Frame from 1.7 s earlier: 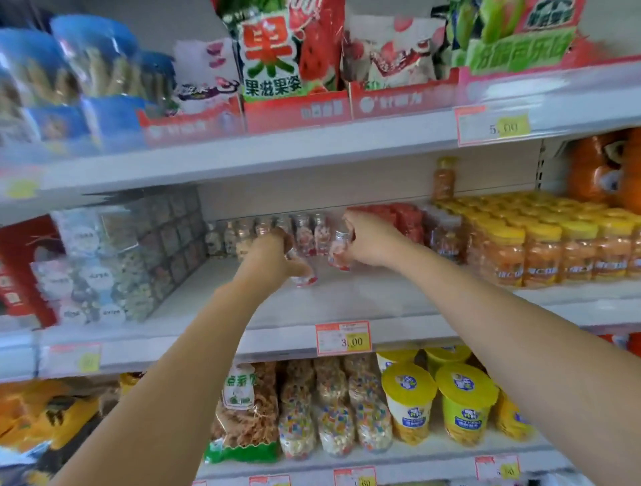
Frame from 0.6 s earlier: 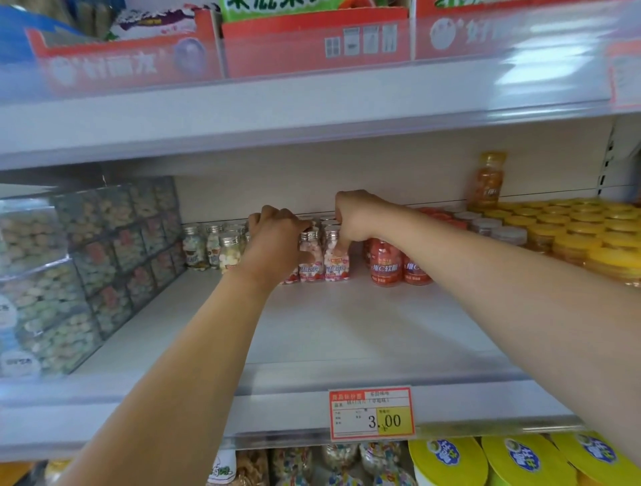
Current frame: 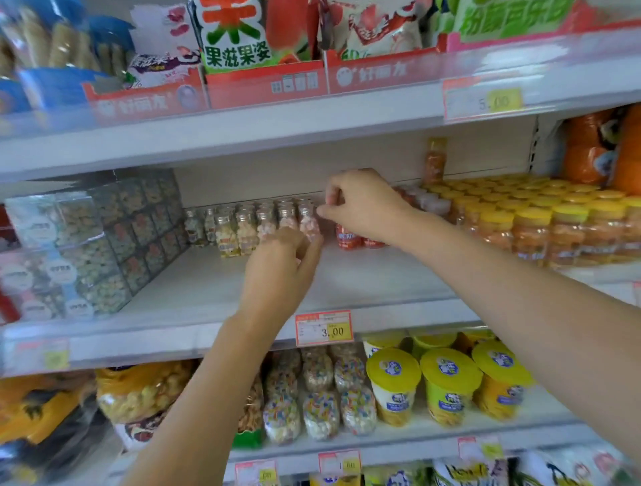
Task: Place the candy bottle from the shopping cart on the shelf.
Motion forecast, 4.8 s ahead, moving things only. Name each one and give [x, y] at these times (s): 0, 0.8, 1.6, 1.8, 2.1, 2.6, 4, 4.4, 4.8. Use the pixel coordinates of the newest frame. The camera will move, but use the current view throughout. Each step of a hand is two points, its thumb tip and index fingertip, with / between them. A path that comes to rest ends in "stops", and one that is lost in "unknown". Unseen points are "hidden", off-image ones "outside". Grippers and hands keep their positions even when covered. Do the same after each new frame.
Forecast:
yellow candy bottle with silver cap: hidden hidden hidden outside outside [251, 341] [225, 243] stops
yellow candy bottle with silver cap: hidden hidden outside outside outside [371, 321] [250, 239] stops
left hand: [318, 234]/[306, 258] outside outside outside outside [247, 310]/[241, 333] [225, 260]/[222, 261] [212, 260]/[209, 266] [333, 407]/[309, 448]
right hand: [319, 208]/[329, 208] outside outside outside outside [348, 344]/[351, 333] [266, 248]/[265, 237] [251, 252]/[262, 253] [318, 328]/[375, 358]

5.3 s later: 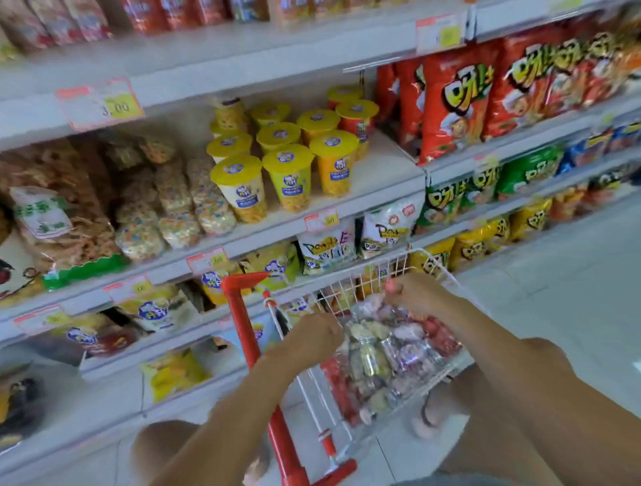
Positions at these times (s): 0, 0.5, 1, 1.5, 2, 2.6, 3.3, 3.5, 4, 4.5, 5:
orange candy bottle with yellow cap: [411, 284] [411, 284] [411, 283] [395, 298] [375, 273] [328, 142] outside outside outside outside outside
orange candy bottle with yellow cap: [421, 304] [421, 304] [421, 304] [419, 302] [415, 294] [436, 142] outside outside outside outside outside
left hand: [339, 328]/[337, 332] [398, 314]/[390, 297] [417, 296]/[399, 281] [401, 312]/[394, 313] [378, 283]/[377, 285] [350, 133]/[347, 157] outside outside outside outside outside
right hand: [380, 299]/[403, 303] [452, 328]/[454, 325] [431, 321]/[453, 321] [420, 298]/[452, 309] [412, 284]/[435, 306] [413, 143]/[404, 155] outside outside outside outside outside

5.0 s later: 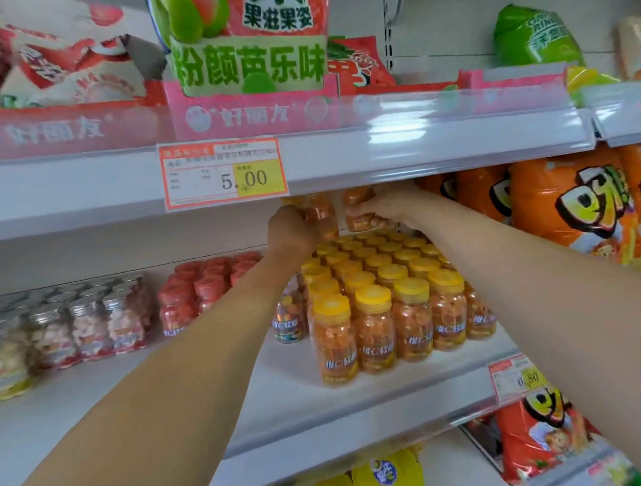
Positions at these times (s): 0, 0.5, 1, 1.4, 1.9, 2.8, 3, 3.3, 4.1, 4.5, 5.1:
orange candy bottle with yellow cap: [359, 208] [346, 210] [343, 213] stops
left hand: [331, 215]/[316, 225] [317, 224]/[309, 220] [310, 223]/[305, 219] [314, 229]/[308, 224] [299, 226]/[285, 231] [362, 340]/[359, 350] outside outside outside outside outside
right hand: [339, 210]/[355, 209] [332, 221]/[341, 207] [331, 228]/[337, 214] [341, 231]/[341, 220] [333, 237]/[337, 226] [428, 268]/[432, 275] outside outside outside outside outside

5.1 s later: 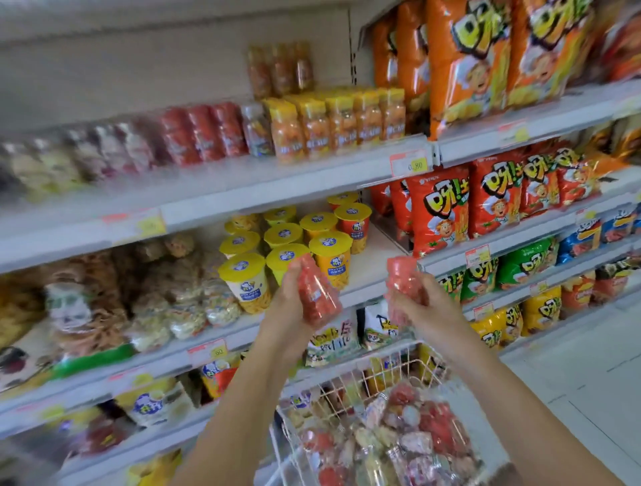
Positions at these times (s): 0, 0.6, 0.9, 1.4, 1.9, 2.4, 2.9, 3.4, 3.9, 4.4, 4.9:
red candy bottle: [316, 290] [146, 120] [178, 139] [199, 145] [207, 141] stops
red candy bottle: [403, 291] [192, 113] [204, 132] [217, 132] [225, 130] [231, 136] stops
red candy bottle: hidden hidden hidden hidden hidden hidden [433, 426] [433, 426] [436, 429] [408, 423] [335, 346]
red candy bottle: [451, 433] [451, 433] [451, 433] [451, 433] [451, 433] [451, 433] [451, 433] [451, 433] [438, 410] [427, 418] [375, 313]
left hand: [299, 258]/[320, 270] [142, 98]/[144, 103] [181, 128]/[173, 123] [206, 166]/[198, 152] [217, 156]/[205, 147] [194, 127]/[193, 159] [338, 366]/[334, 349] [416, 415]/[418, 401] [447, 445]/[438, 426] [413, 438]/[402, 417] [337, 342]/[334, 330]
right hand: [387, 291]/[393, 280] [187, 137]/[202, 122] [202, 146]/[213, 145] [216, 128]/[211, 107] [218, 132]/[223, 104] [193, 104]/[210, 107] [370, 346]/[382, 329] [448, 415]/[438, 408] [449, 427]/[436, 401] [454, 428]/[426, 401] [373, 302]/[378, 288]

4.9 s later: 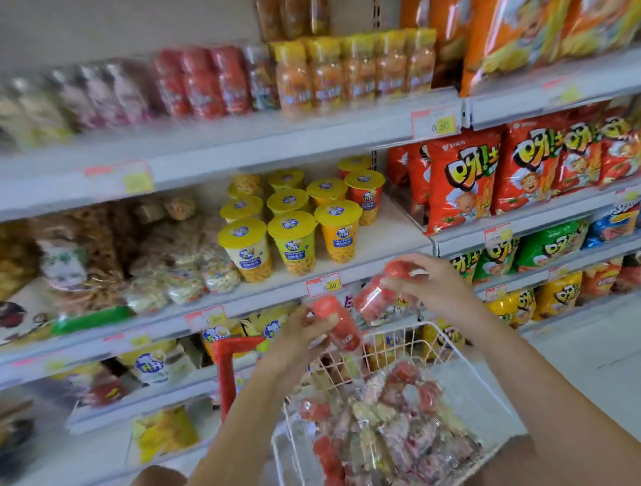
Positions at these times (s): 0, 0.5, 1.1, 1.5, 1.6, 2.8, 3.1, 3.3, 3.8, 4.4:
red candy bottle: [335, 323] [137, 166] [133, 85] [147, 99] [149, 99] [168, 91] [171, 93] [164, 87] stops
red candy bottle: [382, 291] [236, 100] [219, 89] [224, 92] [225, 93] [234, 92] [234, 93] [232, 87] [231, 80] [231, 80]
red candy bottle: [403, 375] [403, 375] [403, 375] [403, 375] [403, 375] [403, 375] [403, 375] [403, 375] [403, 375] [415, 388]
left hand: [338, 319]/[335, 305] [136, 145]/[150, 133] [143, 56]/[125, 54] [167, 112]/[153, 94] [165, 124]/[151, 107] [184, 114]/[170, 102] [182, 110]/[171, 102] [177, 110]/[165, 112] [315, 300]/[298, 324] [323, 429]/[326, 402]
right hand: [380, 279]/[386, 264] [225, 84]/[224, 45] [223, 58]/[185, 66] [195, 81]/[191, 45] [213, 76]/[189, 50] [203, 85]/[220, 56] [201, 85]/[226, 69] [191, 67]/[226, 31] [322, 258]/[343, 258] [423, 379]/[430, 369]

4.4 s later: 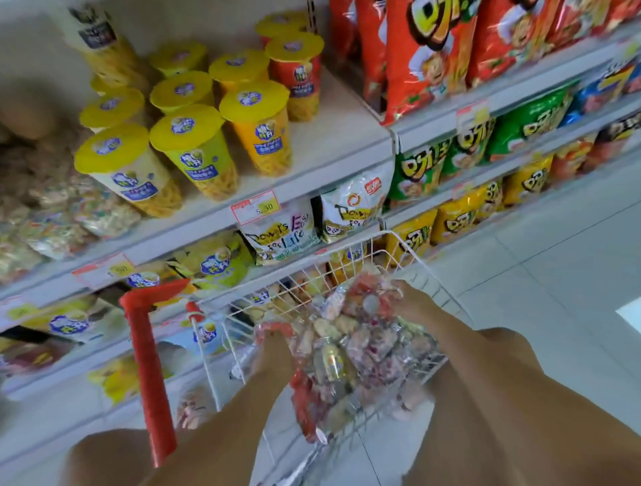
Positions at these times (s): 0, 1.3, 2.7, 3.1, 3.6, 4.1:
red candy bottle: [274, 332] [106, 264] outside outside outside outside
red candy bottle: [379, 300] [248, 227] outside outside outside outside
left hand: [283, 357]/[285, 330] [119, 316]/[203, 251] outside outside outside outside
right hand: [384, 295]/[392, 282] [268, 263]/[263, 207] outside outside outside outside

